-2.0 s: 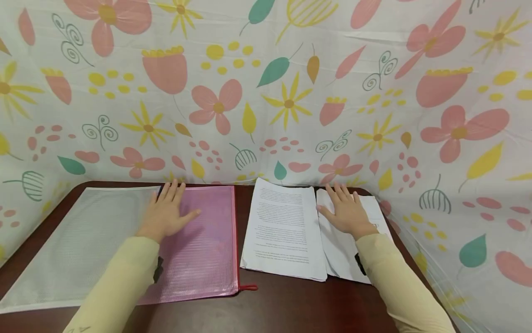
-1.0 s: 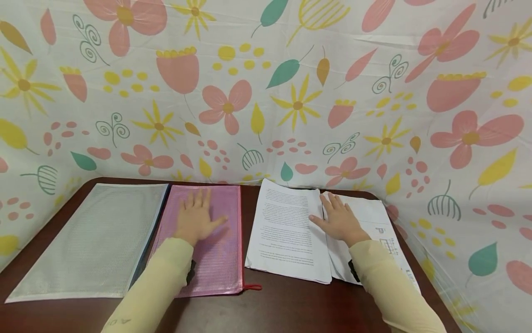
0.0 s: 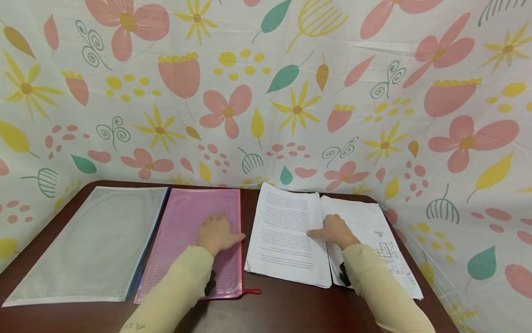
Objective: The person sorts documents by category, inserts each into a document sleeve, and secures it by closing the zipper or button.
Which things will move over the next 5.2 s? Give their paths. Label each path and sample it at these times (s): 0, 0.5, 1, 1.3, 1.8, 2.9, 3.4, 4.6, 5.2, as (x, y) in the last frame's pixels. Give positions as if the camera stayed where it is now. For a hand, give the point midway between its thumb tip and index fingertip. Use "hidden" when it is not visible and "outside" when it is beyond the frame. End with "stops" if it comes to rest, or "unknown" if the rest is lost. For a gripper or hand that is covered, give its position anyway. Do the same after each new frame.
pink mesh zipper document sleeve: (197, 240) (197, 240) (197, 240) (197, 238) (198, 238) (202, 239) (205, 237) stops
stack of printed text pages: (288, 234) (288, 234) (289, 230) (291, 229) (291, 227) (294, 218) (288, 225) (282, 230) (281, 233)
left hand: (242, 224) (245, 236) (245, 237) (243, 234) (241, 233) (245, 234) (248, 233) stops
right hand: (325, 230) (324, 229) (326, 227) (329, 225) (333, 222) (335, 219) (329, 225) (320, 233) (318, 230)

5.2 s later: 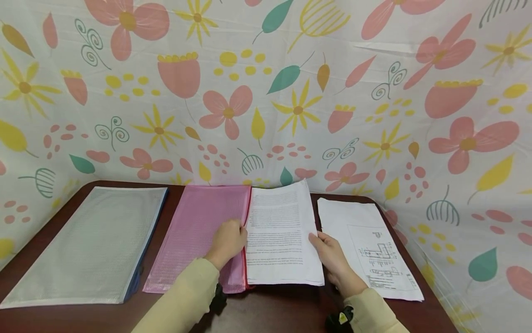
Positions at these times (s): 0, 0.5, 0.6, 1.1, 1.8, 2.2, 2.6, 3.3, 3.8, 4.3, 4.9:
pink mesh zipper document sleeve: (207, 236) (208, 236) (208, 236) (208, 236) (211, 236) (212, 236) (213, 236) (215, 236) (216, 236) (217, 236) (220, 236)
stack of printed text pages: (281, 234) (280, 233) (281, 231) (281, 230) (278, 231) (275, 231) (273, 232) (270, 231) (267, 231) (266, 232) (261, 233)
left hand: (251, 232) (251, 234) (251, 234) (252, 233) (253, 233) (254, 232) (256, 232) (257, 230) (258, 230) stops
right hand: (318, 232) (321, 231) (321, 230) (321, 227) (318, 227) (315, 227) (314, 227) (311, 227) (308, 227) (306, 227) (304, 227)

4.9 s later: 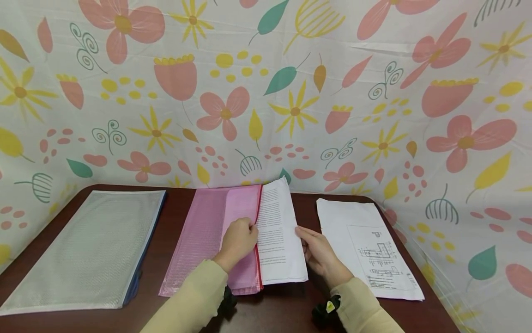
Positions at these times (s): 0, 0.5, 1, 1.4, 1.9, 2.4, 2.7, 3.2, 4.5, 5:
pink mesh zipper document sleeve: (219, 238) (220, 237) (221, 237) (223, 237) (225, 237) (226, 236) (227, 236) (227, 236) (230, 237) (232, 236)
stack of printed text pages: (260, 234) (260, 234) (259, 234) (257, 233) (255, 235) (252, 234) (250, 234) (249, 234) (241, 236) (237, 236)
left hand: (261, 230) (263, 230) (263, 229) (263, 228) (268, 226) (269, 222) (269, 223) (270, 223) (273, 225) (274, 225)
right hand: (303, 228) (303, 228) (302, 228) (301, 228) (300, 228) (297, 228) (295, 229) (293, 229) (288, 226) (284, 226)

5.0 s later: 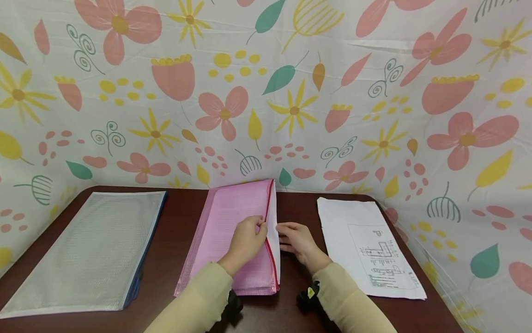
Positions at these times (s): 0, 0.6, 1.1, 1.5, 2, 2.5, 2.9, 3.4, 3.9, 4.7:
left hand: (274, 225) (273, 225) (275, 225) (275, 223) (277, 221) (278, 233) (280, 256) stops
right hand: (285, 226) (283, 227) (279, 227) (287, 225) (276, 250) (289, 281) (293, 291) (294, 292) (291, 287) (290, 278)

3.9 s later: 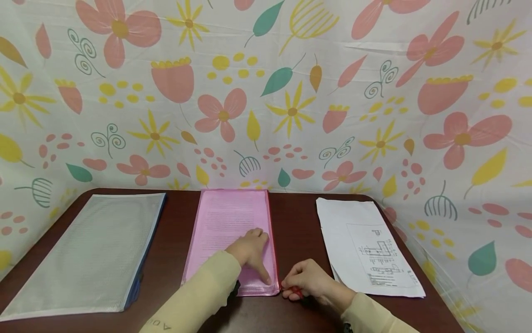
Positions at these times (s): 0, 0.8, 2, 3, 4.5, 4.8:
right hand: (291, 286) (290, 277) (296, 278) (302, 266) (297, 257) (296, 256)

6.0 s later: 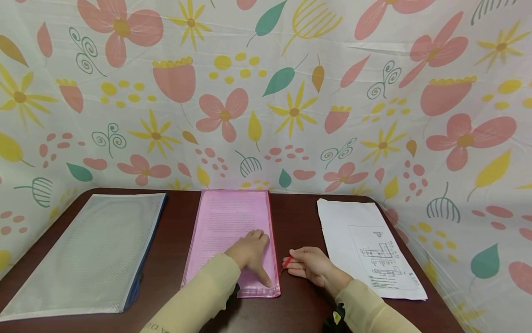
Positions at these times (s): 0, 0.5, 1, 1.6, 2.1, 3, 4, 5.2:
right hand: (297, 253) (297, 251) (295, 250) (296, 246) (295, 244) (294, 239) (294, 233) (288, 257)

